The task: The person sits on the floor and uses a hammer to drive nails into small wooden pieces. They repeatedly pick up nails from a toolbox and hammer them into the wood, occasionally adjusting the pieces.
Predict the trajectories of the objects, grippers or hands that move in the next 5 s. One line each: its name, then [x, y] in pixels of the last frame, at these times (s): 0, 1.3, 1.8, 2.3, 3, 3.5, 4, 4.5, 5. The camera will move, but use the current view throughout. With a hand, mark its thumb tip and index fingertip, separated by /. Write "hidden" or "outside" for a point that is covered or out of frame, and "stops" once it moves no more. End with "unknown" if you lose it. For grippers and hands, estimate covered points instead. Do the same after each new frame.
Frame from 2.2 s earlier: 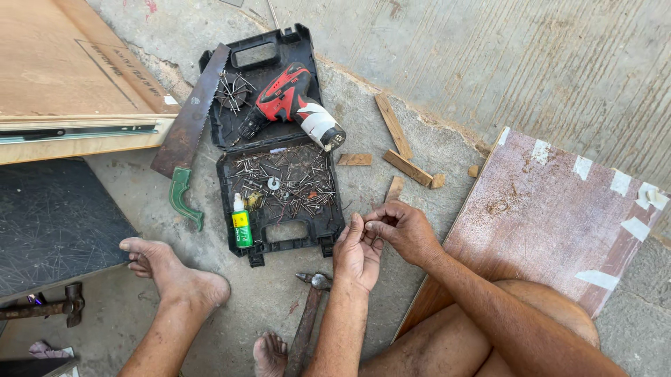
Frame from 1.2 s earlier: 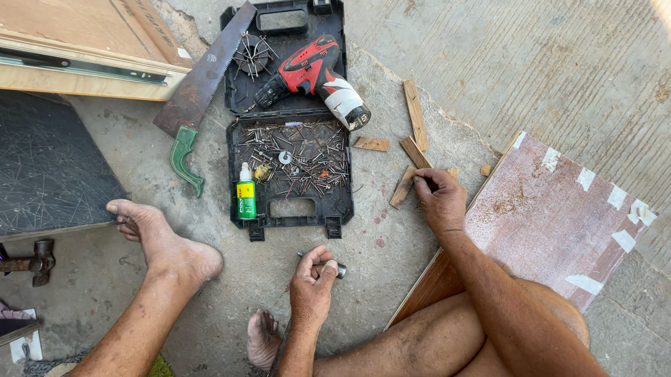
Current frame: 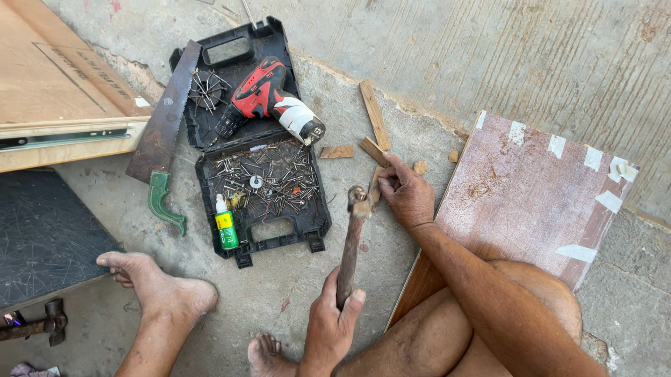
wooden-handled cross-peen hammer: [349, 257] [353, 229] [361, 228] [356, 226] [346, 260] stops
left hand: [358, 292]/[341, 266] [357, 246]/[355, 231] [366, 243]/[365, 230] [360, 249]/[363, 233] [345, 272]/[350, 262] stops
right hand: [380, 180]/[385, 155] [375, 192]/[395, 152] [376, 191]/[401, 144] [376, 192]/[398, 144] [377, 191]/[375, 178] [372, 186]/[368, 183] [364, 186]/[367, 184] [411, 185]/[410, 192] [385, 185]/[386, 180]

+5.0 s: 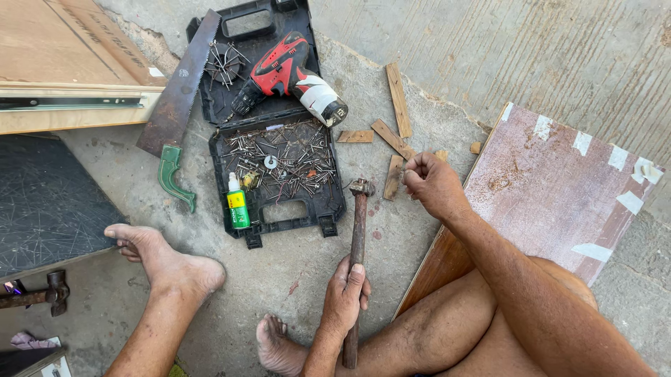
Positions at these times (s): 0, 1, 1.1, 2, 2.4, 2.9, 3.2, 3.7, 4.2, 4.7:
wooden-handled cross-peen hammer: [356, 249] [357, 247] [358, 246] [358, 245] [374, 242] [378, 246] [367, 238] [376, 248] [377, 256] [376, 243]
small metal nail: [405, 171] [393, 178] [393, 177] [389, 182] hidden hidden hidden hidden hidden hidden
left hand: [360, 261]/[361, 252] [361, 259]/[363, 251] [360, 259]/[363, 251] [362, 259]/[360, 248] [374, 263]/[367, 248] [378, 265]/[369, 249] [372, 260]/[361, 242] [378, 274]/[371, 250] [378, 273]/[372, 248] [376, 263]/[366, 249]
right hand: [408, 174]/[407, 170] [396, 183]/[396, 178] [396, 183]/[396, 178] [392, 186]/[394, 175] [394, 188]/[394, 164] [393, 187]/[392, 158] [395, 187]/[396, 165] [391, 177]/[401, 160] stops

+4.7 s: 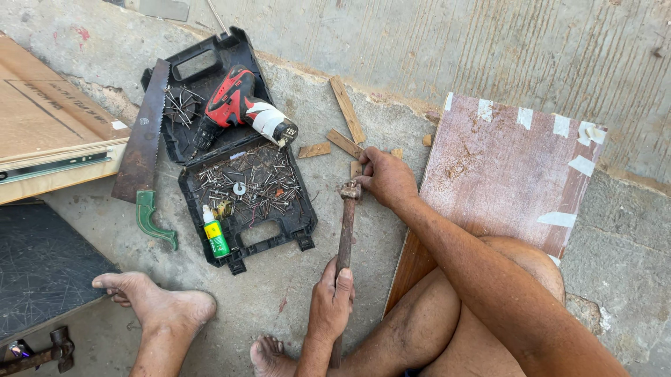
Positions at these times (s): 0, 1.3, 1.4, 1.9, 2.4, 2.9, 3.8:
wooden-handled cross-peen hammer: [345, 249] [348, 275] [348, 275] [348, 275] [348, 275] [348, 275] [346, 266]
short wooden strip: [355, 174] hidden hidden [367, 124] [369, 140] [389, 118] [374, 144]
medium wooden strip: [345, 145] [345, 145] [345, 145] [345, 145] [331, 140] [401, 101] [379, 125]
long wooden strip: [347, 110] [347, 110] [347, 110] [347, 110] [347, 110] [339, 110] [375, 131]
left hand: [348, 268]/[344, 254] [346, 290]/[325, 270] [337, 271]/[318, 253] [320, 200]/[306, 186] [338, 156]/[334, 154] [360, 138]/[333, 124] [361, 260]/[343, 244]
right hand: [358, 179]/[364, 164] [333, 186]/[340, 168] [329, 190]/[334, 171] [362, 131]/[366, 122] [366, 119]/[358, 118] [381, 107]/[385, 95] [360, 131]/[368, 117]

